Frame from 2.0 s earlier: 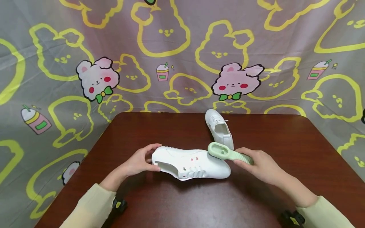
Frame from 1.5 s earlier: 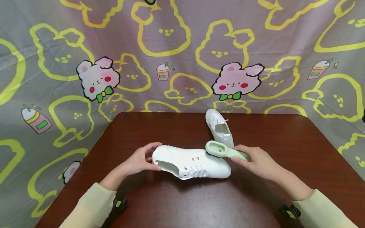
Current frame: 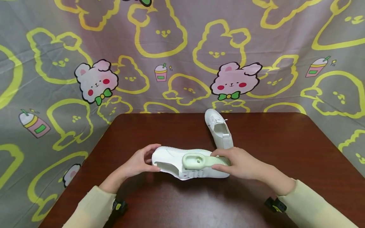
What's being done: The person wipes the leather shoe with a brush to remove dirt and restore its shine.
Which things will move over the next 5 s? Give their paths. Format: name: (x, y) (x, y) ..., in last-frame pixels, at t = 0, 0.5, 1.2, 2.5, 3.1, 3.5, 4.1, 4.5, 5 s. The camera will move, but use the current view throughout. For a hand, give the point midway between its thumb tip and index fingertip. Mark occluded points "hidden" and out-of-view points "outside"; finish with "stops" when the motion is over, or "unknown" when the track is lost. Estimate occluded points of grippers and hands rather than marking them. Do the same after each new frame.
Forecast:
light green shoe brush: (206, 161) (210, 144) (199, 144) (185, 143) (179, 142) (167, 150) (171, 140) (174, 142) (191, 144)
left hand: (161, 158) (161, 158) (161, 158) (158, 155) (158, 155) (157, 153) (155, 151) (156, 152) (159, 157)
right hand: (212, 162) (212, 150) (203, 150) (189, 145) (183, 148) (175, 152) (175, 145) (178, 145) (195, 148)

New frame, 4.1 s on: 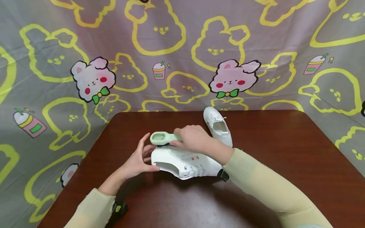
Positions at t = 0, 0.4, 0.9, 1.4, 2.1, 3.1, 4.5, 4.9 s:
light green shoe brush: (170, 138) (173, 140) (191, 143) (200, 152) (220, 141) (234, 148) stops
left hand: (154, 150) (155, 150) (158, 156) (159, 157) (159, 158) (159, 152) (189, 152) (188, 149)
right hand: (174, 143) (177, 143) (195, 146) (205, 155) (225, 146) (238, 153) (239, 154) (241, 153)

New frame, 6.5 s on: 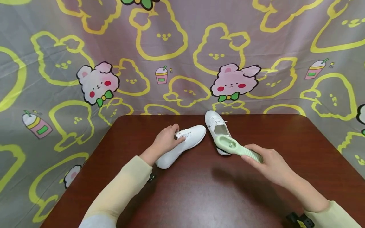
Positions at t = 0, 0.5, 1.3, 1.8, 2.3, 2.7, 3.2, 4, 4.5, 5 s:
white leather shoe: (182, 144) (181, 144) (181, 144) (190, 134) (196, 131) stops
light green shoe brush: (238, 149) (239, 150) (237, 151) (240, 151) (246, 152) (257, 149) (265, 140) (266, 146) (265, 149) (262, 152)
left hand: (180, 137) (167, 148) (167, 159) (182, 149) (196, 144) (198, 145) (191, 145) (158, 154) (154, 154) (154, 155)
right hand: (242, 154) (243, 155) (241, 156) (243, 156) (250, 157) (263, 155) (271, 146) (271, 152) (268, 155) (267, 159)

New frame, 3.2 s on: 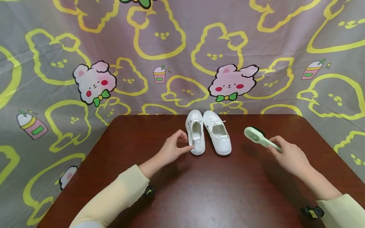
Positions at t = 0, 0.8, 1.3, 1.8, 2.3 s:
light green shoe brush: (263, 140) (263, 146) (262, 149) (260, 151) (261, 154)
left hand: (189, 145) (156, 154) (152, 154) stops
right hand: (268, 146) (269, 152) (265, 155) (265, 159) (262, 160)

